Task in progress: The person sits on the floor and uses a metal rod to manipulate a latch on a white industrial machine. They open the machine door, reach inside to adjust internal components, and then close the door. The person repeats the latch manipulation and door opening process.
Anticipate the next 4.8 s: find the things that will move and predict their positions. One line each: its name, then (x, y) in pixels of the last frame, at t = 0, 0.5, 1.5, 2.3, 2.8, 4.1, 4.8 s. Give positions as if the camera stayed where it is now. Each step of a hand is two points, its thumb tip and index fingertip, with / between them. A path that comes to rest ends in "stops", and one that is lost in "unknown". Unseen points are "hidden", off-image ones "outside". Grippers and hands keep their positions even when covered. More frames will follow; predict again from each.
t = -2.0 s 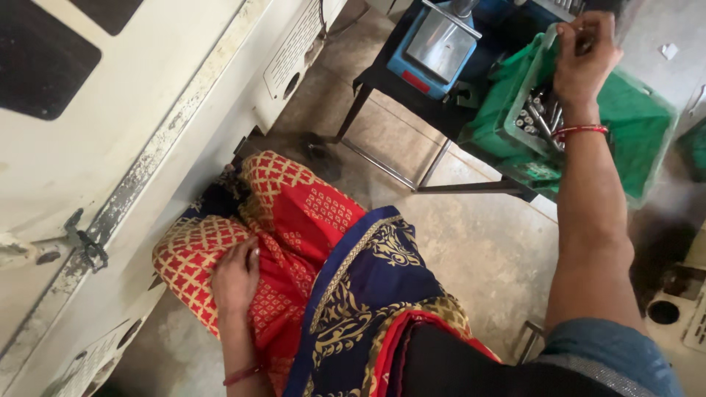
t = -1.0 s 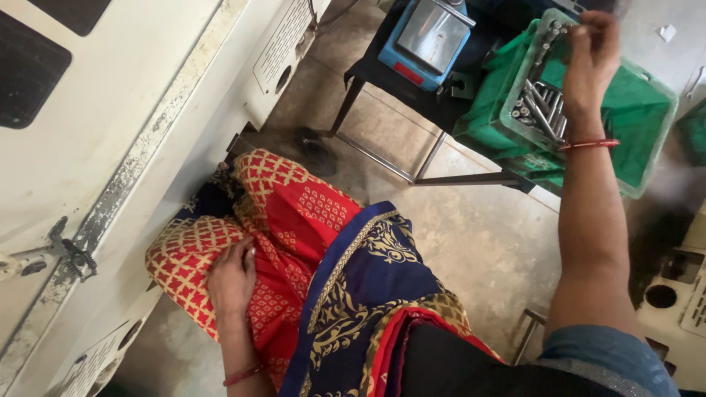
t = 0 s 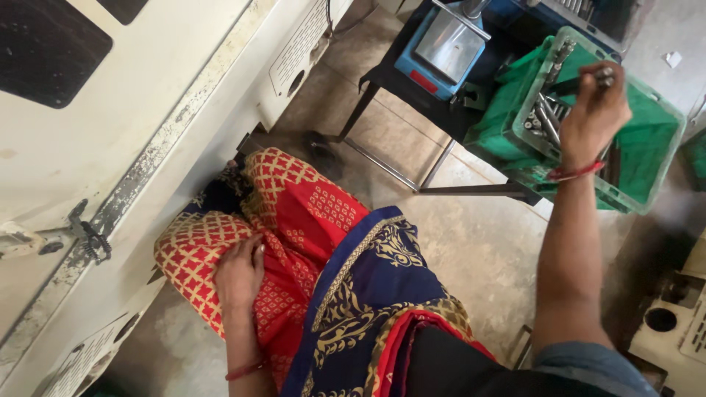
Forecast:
stepped steel rod: (585, 84) (504, 100) (211, 278) (221, 300) (223, 296) (290, 297) (268, 278)
stepped steel rod: (593, 75) (510, 94) (218, 268) (226, 291) (229, 289) (234, 284) outside
left hand: (260, 246)/(257, 234) (261, 244)/(258, 232) (230, 263)/(249, 243) (198, 294)/(195, 272) (205, 289)/(204, 269) (253, 296)/(277, 275) (242, 280)/(264, 253)
right hand: (590, 78)/(591, 68) (515, 99)/(510, 87) (241, 288)/(208, 297) (258, 316)/(224, 300) (255, 319)/(223, 302) (216, 293)/(176, 259) outside

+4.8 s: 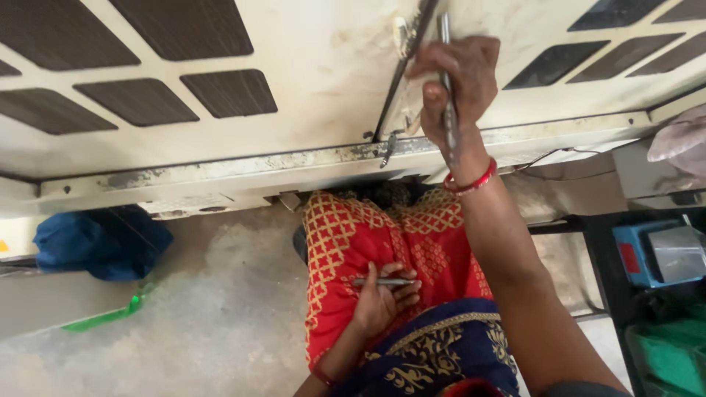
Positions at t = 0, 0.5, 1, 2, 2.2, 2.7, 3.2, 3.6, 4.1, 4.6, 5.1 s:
stepped steel rod: (384, 282) (386, 273) (364, 269) (378, 44) (389, 70) (387, 76) (386, 79) (389, 82) (391, 82) (387, 82) (378, 90)
stepped steel rod: (448, 88) (437, 113) (456, 111) (429, 105) (430, 115) (423, 121) (420, 120) (422, 123) stops
white sliding machine door with windows: (204, 77) (204, 77) (204, 77) (222, 2) (234, 2) (225, 13) (223, 22) (231, 26) (240, 33) (240, 27) (247, 29)
left hand: (368, 264)/(401, 266) (384, 263)/(398, 263) (364, 258)/(375, 255) outside/(455, 13) (342, 38)/(446, 36) (334, 60)/(444, 50) (341, 61)/(444, 50) (348, 66)/(448, 51) (355, 62)/(444, 56) (355, 61)/(444, 58) (355, 60)/(436, 73)
right hand: (429, 91)/(422, 51) (422, 82)/(413, 69) (446, 88)/(433, 80) (402, 71)/(397, 70) (398, 76)/(396, 64) (384, 89)/(386, 88) (385, 88)/(388, 85) (382, 98)/(385, 88) (389, 86)/(386, 77) (399, 77)/(392, 72) (384, 93)/(387, 88)

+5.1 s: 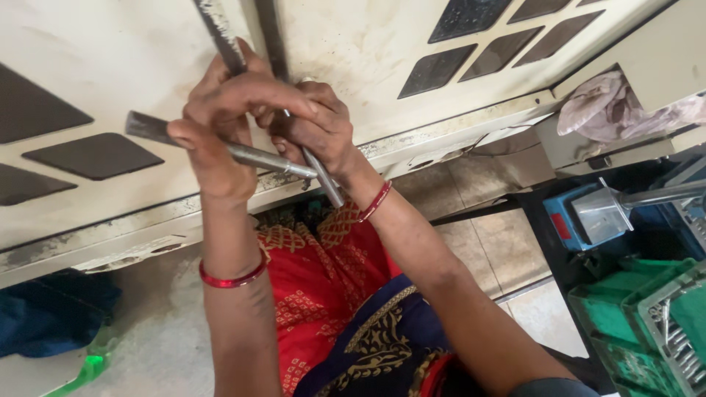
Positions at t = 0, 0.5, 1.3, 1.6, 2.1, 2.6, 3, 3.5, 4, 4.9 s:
stepped steel rod: (223, 148) (192, 158) (143, 201) (133, 201) (129, 208) (132, 206) (140, 208) (142, 207) (137, 206) (128, 207)
white sliding machine door with windows: (105, 99) (107, 106) (89, 161) (89, 163) (84, 164) (87, 162) (105, 156) (106, 153) (99, 155) (82, 153)
left hand: (169, 134)/(293, 110) (120, 164)/(251, 113) (55, 233)/(180, 139) (83, 202)/(166, 133) (92, 197)/(164, 143) (62, 237)/(169, 146) (95, 218)/(171, 150) (64, 251)/(173, 151) (61, 252)/(173, 150) (48, 246)/(171, 148)
right hand: (262, 134)/(266, 127) (278, 130)/(278, 122) (287, 149)/(285, 136) (285, 149)/(284, 134) stops

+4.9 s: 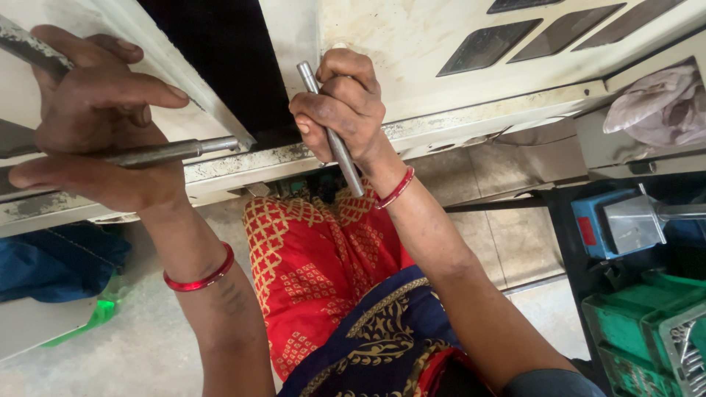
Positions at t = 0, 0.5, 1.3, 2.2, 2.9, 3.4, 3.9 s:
white sliding machine door with windows: (61, 94) (58, 95) (63, 89) (60, 91) (56, 85) (53, 81) (50, 83)
left hand: (17, 197)/(167, 99) (19, 198)/(168, 101) (18, 200)/(163, 100) (20, 195)/(166, 97) (25, 188)/(166, 99) stops

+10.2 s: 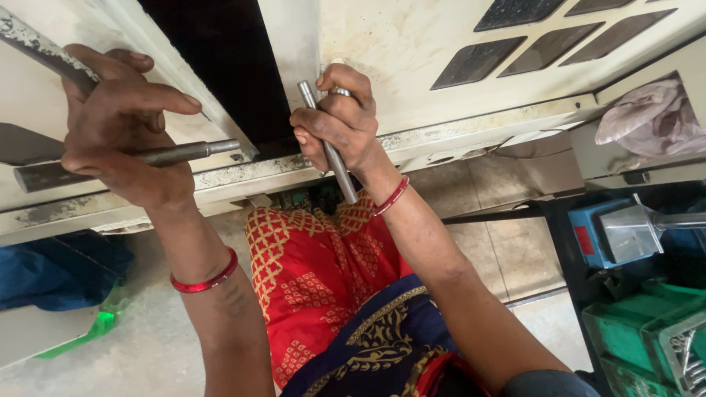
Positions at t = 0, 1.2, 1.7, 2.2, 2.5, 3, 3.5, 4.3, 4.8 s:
white sliding machine door with windows: (72, 99) (71, 100) (71, 100) (70, 101) (70, 100) (67, 101) (58, 107) stops

